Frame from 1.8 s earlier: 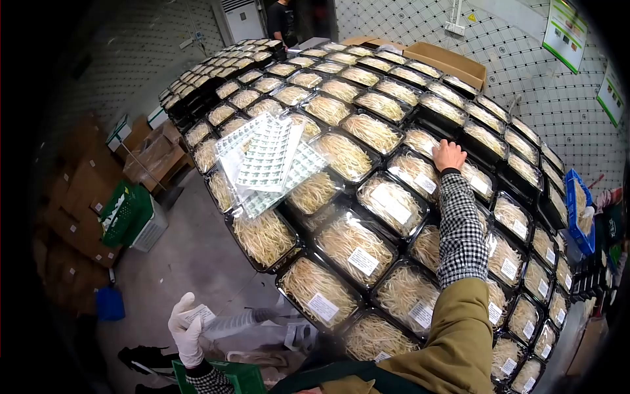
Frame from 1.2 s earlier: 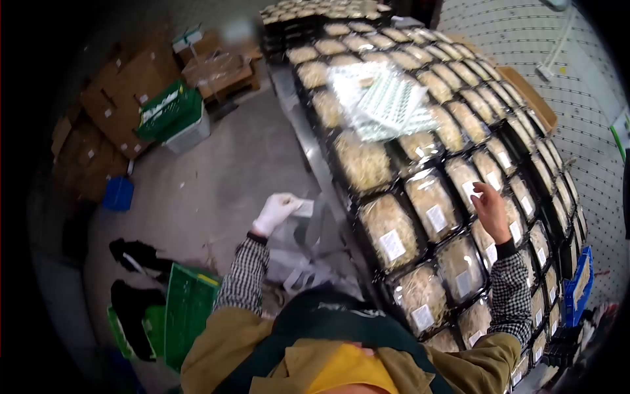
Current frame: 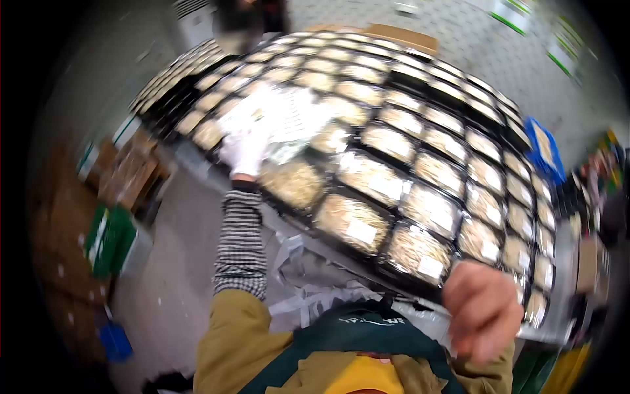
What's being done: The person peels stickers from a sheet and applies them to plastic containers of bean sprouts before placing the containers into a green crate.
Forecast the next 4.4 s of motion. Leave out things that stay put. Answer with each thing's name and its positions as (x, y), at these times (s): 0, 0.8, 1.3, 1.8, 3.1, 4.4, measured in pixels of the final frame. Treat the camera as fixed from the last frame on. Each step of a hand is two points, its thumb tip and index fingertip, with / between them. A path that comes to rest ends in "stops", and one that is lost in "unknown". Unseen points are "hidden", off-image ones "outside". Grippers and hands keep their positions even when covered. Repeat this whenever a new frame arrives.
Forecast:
sheet of green round stickers: (283, 116) (508, 218) (525, 295) (520, 317) (514, 304) (523, 298)
left hand: (268, 131)/(248, 132) (527, 232)/(535, 210) (543, 280)/(542, 275) (536, 290)/(536, 288) (521, 284)/(523, 275) (535, 270)/(532, 271)
right hand: (461, 327)/(458, 344) (575, 291)/(602, 255) (560, 293)/(561, 283) (554, 316)/(557, 311) (558, 274)/(566, 265) (548, 285)/(551, 279)

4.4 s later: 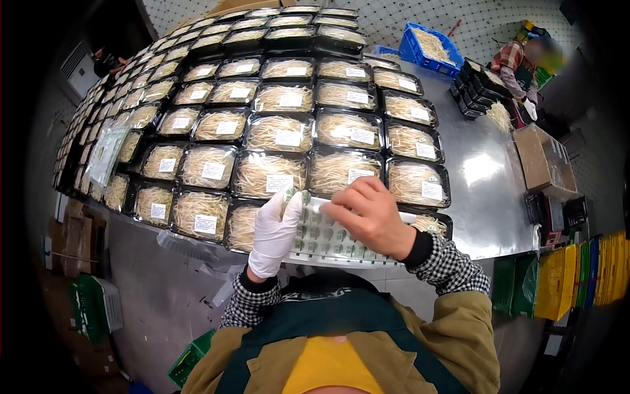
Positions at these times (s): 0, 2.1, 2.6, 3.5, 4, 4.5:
sheet of green round stickers: (335, 236) hidden hidden (187, 281) (225, 290) (238, 252)

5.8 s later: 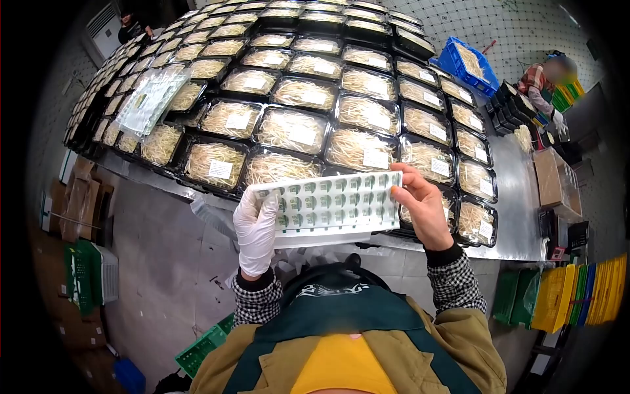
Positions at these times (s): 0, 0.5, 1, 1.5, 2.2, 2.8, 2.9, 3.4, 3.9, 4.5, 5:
sheet of green round stickers: (333, 207) (310, 218) (302, 199) (339, 197) (348, 190) (338, 188) (334, 191) (328, 192) (307, 192) (284, 217) (304, 201)
left hand: (275, 194)/(276, 187) (255, 204)/(253, 196) (251, 193)/(251, 192) (276, 176)/(279, 176) (284, 167)/(288, 168) (272, 174)/(275, 176) (269, 178)/(271, 179) (264, 196)/(264, 196) (248, 199)/(250, 197) (232, 210)/(236, 212) (234, 189)/(242, 191)
right hand: (394, 189)/(393, 189) (373, 196)/(378, 183) (363, 168)/(365, 153) (388, 170)/(383, 166) (447, 118)/(449, 103) (443, 87)/(447, 80) (440, 79)/(442, 79) (382, 55)/(386, 57) (340, 112)/(322, 110) (297, 187)/(276, 176) (374, 74)/(380, 60)

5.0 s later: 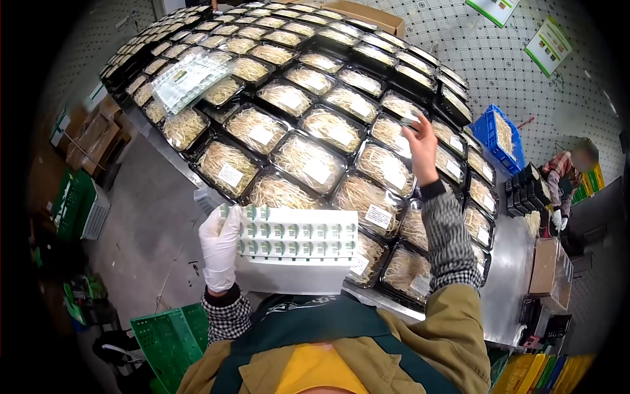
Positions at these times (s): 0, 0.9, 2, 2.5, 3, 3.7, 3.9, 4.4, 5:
sheet of green round stickers: (295, 241) (299, 246) (287, 272) (305, 281) (256, 272) (237, 258) (229, 264) (239, 264) (256, 275)
left hand: (235, 208)/(242, 213) (236, 207)/(242, 210) (263, 234)/(266, 237) (269, 232)/(275, 239) (224, 239)/(226, 234) (213, 236)/(220, 233) (209, 239)/(215, 236) (209, 241)/(212, 239) (234, 244)/(231, 241)
right hand: (404, 134)/(414, 121) (401, 169)/(415, 158) (288, 248)/(287, 227) (356, 249)/(363, 234) (373, 250)/(384, 241) (260, 226)/(263, 220) (234, 241)/(234, 238) (239, 224)/(237, 215) (326, 160)/(343, 147)

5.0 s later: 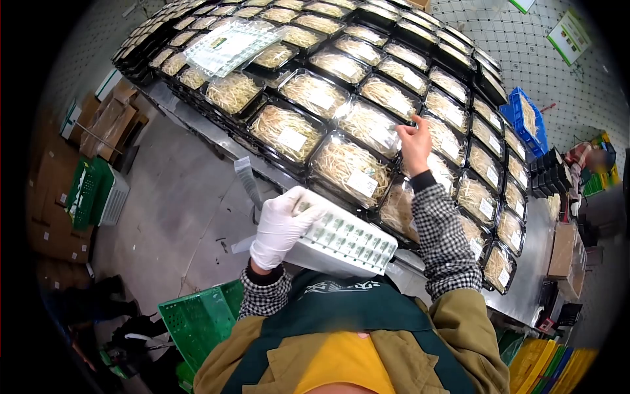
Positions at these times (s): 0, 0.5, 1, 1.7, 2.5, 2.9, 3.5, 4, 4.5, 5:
sheet of green round stickers: (345, 239) (318, 228) (292, 182) (285, 182) (317, 193) (300, 193) (291, 193) (301, 188) (300, 153) (252, 153)
left hand: (320, 207)/(315, 204) (276, 202)/(271, 180) (239, 181)/(232, 165) (224, 194)/(230, 200) (252, 186)/(252, 187) (236, 193)/(237, 196) (230, 194)/(233, 201) (243, 180)/(241, 189) (248, 153)/(246, 144) (212, 151)/(217, 160)
right hand: (397, 126)/(412, 115) (410, 100)/(412, 102) (374, 107)/(373, 109) (336, 150)/(342, 153) (405, 73)/(403, 67) (419, 74)/(427, 63) (425, 54)/(430, 51) (380, 31)/(385, 35) (336, 46)/(332, 45) (283, 129)/(275, 112)

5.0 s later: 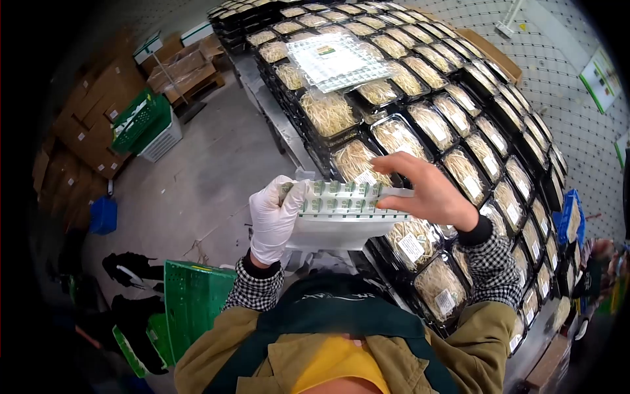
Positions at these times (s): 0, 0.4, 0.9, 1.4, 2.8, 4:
sheet of green round stickers: (345, 205) (334, 208) (327, 214) (334, 207) (310, 205) (294, 211)
left hand: (304, 183)/(304, 192) (303, 169)/(306, 180) (280, 177)/(281, 188) (293, 168)/(291, 178) (286, 179)/(288, 181) (285, 186)/(289, 186)
right hand: (383, 198)/(380, 176) (365, 207)/(353, 191) (469, 118)/(483, 116) (459, 128)/(471, 127) (329, 177)/(330, 166) (306, 189)/(310, 188)

